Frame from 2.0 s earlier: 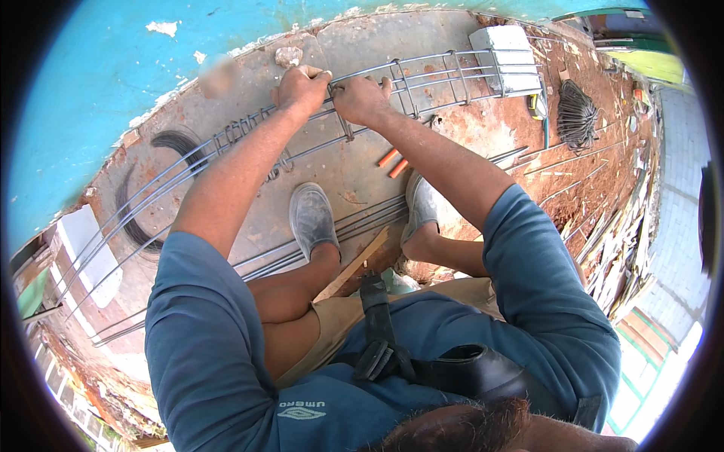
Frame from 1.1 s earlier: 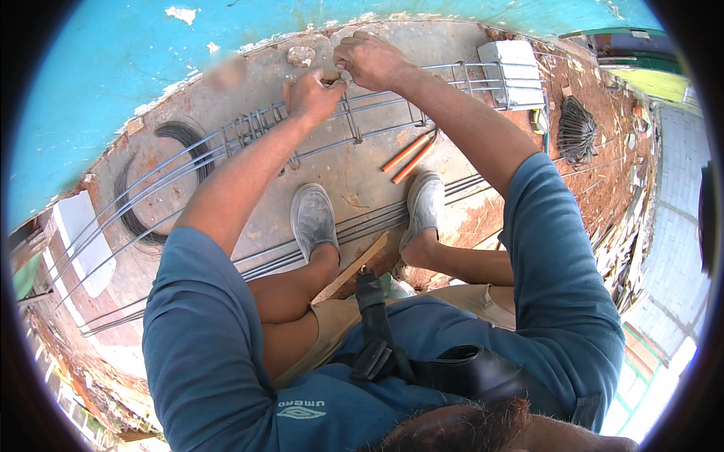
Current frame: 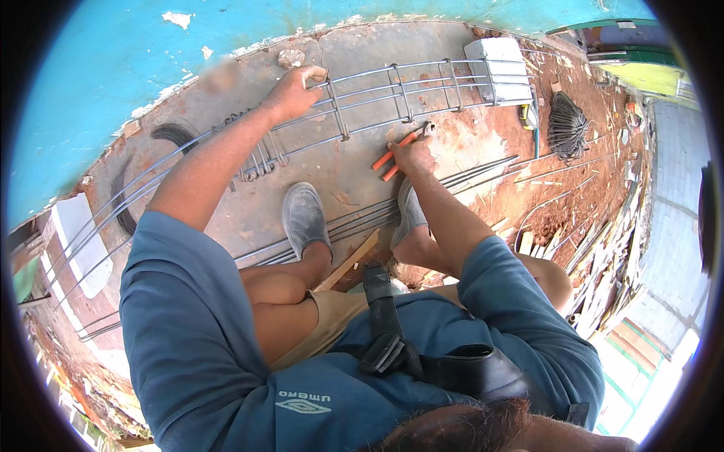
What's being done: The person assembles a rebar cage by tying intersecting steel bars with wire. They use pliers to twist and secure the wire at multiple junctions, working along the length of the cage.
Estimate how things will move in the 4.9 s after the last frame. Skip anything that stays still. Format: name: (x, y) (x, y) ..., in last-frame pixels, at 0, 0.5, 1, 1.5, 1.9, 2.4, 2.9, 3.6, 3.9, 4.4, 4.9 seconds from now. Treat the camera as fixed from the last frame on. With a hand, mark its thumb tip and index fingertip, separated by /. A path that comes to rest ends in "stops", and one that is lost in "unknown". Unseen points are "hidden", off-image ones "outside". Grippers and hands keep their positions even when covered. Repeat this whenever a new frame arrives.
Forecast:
orange-handled pliers: (400, 150) (405, 151) (430, 142) (444, 111) (361, 44) (321, 42) (347, 63) (347, 71) (319, 58) (335, 64) (351, 68)
right hand: (388, 145)/(425, 144) (403, 140)/(428, 142) (436, 135)/(432, 136) (452, 111)/(435, 95) (420, 43)/(374, 31) (380, 30)/(337, 35) (390, 79)/(405, 64) (397, 86)/(412, 73) (385, 37)/(373, 22) (401, 50)/(373, 31) (406, 79)/(414, 66)

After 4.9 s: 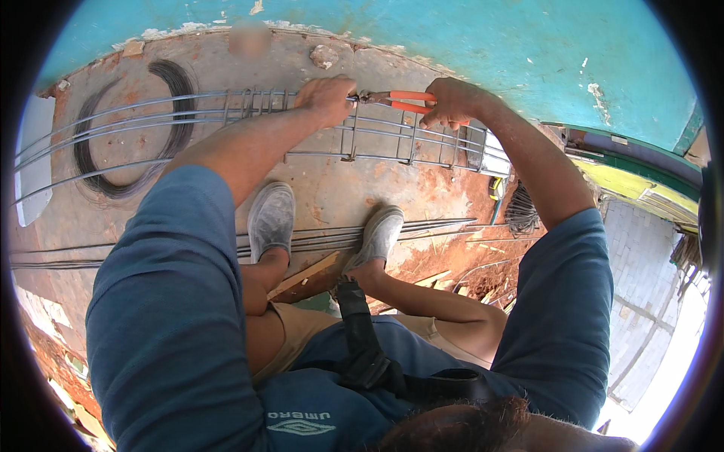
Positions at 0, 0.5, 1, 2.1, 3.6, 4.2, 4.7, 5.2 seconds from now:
orange-handled pliers: (403, 101) (400, 91) (398, 79) (401, 88) (409, 83) (409, 175) (404, 181) (403, 186)
left hand: (353, 103)/(346, 96) (349, 104)/(345, 93) (349, 105)/(345, 94) (350, 104)/(346, 94) (374, 90)/(369, 94) (380, 100)/(373, 105) (302, 193)/(287, 191) (121, 216)/(132, 216)
right hand: (427, 126)/(436, 115) (435, 108)/(420, 78) (421, 81)/(434, 69) (437, 88)/(417, 80) (430, 79)/(435, 68) (421, 197)/(418, 196) (421, 211)/(422, 188) (434, 196)/(437, 168)

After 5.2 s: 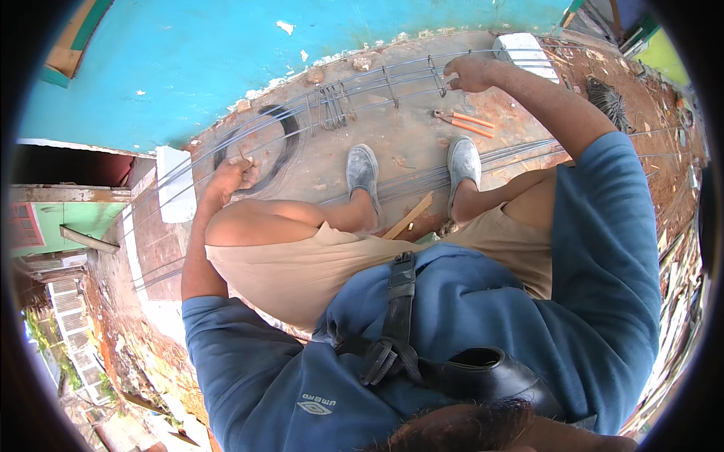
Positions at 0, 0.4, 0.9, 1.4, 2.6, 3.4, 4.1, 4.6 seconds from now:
thin length of tie wire: hidden hidden hidden hidden (414, 19) (321, 46) (346, 6) (331, 20)
left hand: (250, 159)/(258, 165) (312, 179)/(315, 182) (304, 162)/(298, 160) (315, 182)/(311, 180) (239, 84)/(236, 82) (282, 69)/(287, 52) (339, 96)/(343, 83) (327, 16)/(321, 12)
right hand: (451, 88)/(448, 75) (410, 129)/(410, 120) (371, 187)/(374, 188) (355, 183)/(359, 181) (586, 27)/(581, 21) (363, 38)/(354, 38) (358, 11)/(351, 12) (332, 29)/(323, 25)

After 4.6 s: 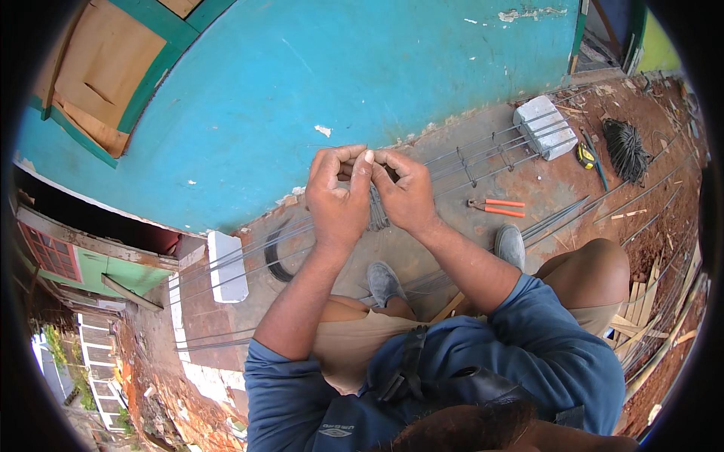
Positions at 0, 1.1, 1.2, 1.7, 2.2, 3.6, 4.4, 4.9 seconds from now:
thin length of tie wire: (369, 156) (333, 164) (317, 168) (292, 190) (279, 220) (332, 188) (333, 185) (421, 190)
left hand: (366, 156)/(359, 149) (304, 153)/(311, 151) (251, 148)/(259, 143) (201, 199)/(206, 196) (193, 195)/(197, 193) (291, 145)/(301, 146) (296, 142)/(305, 144) (389, 194)/(376, 162)
right hand: (371, 164)/(363, 158) (355, 198)/(348, 197) (349, 213)/(346, 213) (369, 188)/(368, 191) (362, 246)/(366, 253) (358, 215)/(354, 218) (369, 202)/(371, 209) (419, 194)/(417, 198)

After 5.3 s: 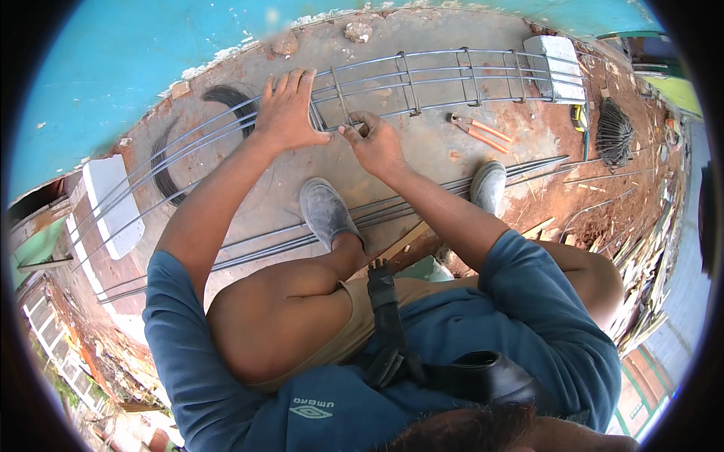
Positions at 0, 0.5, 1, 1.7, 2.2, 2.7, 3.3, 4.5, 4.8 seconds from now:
thin length of tie wire: (343, 127) (336, 126) (346, 130) (357, 148) (354, 144) (353, 150) (347, 127) (352, 146) (349, 144)
bunch of steel stirrups: (312, 115) (225, 136) (222, 146) stops
left hand: (324, 137)/(311, 70) (235, 170)/(216, 110) (337, 126)/(334, 125) (339, 119)/(338, 123) (339, 127)/(344, 122) (341, 130)/(348, 127) (322, 116)/(334, 118) (330, 121)/(332, 120) (330, 120)/(319, 121)
right hand: (346, 129)/(354, 124) (336, 126)/(336, 129) (349, 123)/(348, 115) (377, 165)/(367, 166) (368, 157)/(352, 159) (357, 164)/(341, 175) (369, 132)/(364, 141) (368, 171)/(362, 169) (361, 170)/(355, 175)

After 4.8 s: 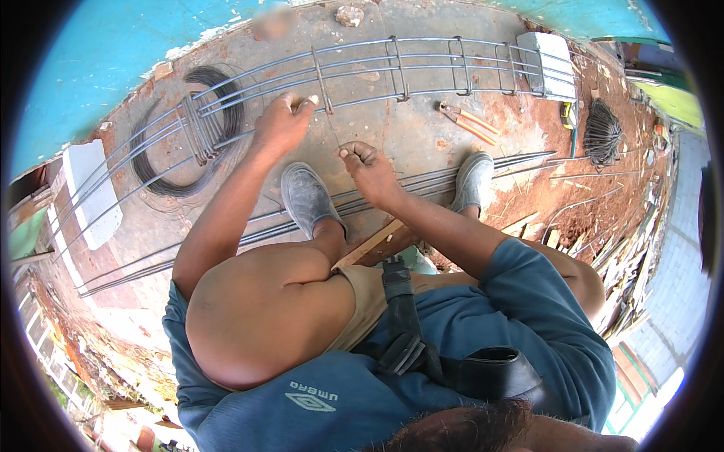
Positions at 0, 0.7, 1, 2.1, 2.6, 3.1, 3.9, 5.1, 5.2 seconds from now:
orange-handled pliers: (468, 121) (468, 121) (468, 121) (468, 121) (468, 121) (468, 121) (468, 121) (460, 132) (439, 151)
thin length of tie wire: (333, 128) (332, 124) (335, 110) (334, 110) (340, 111) (333, 122) (333, 121) (343, 127) (343, 127)
left hand: (314, 102)/(303, 103) (328, 104)/(322, 106) (329, 104)/(320, 110) (334, 113)/(325, 112) (331, 115)/(324, 115) (325, 125)/(329, 116) (326, 119)/(328, 109) (343, 94)/(343, 99) (340, 93)/(338, 99)
right hand: (344, 155)/(338, 160) (336, 139)/(330, 141) (346, 116)/(347, 116) (347, 119)/(345, 100) (351, 140)/(351, 117) (336, 142)/(332, 138) (341, 128)/(335, 138) (465, 150)/(469, 142) (444, 165)/(445, 168)

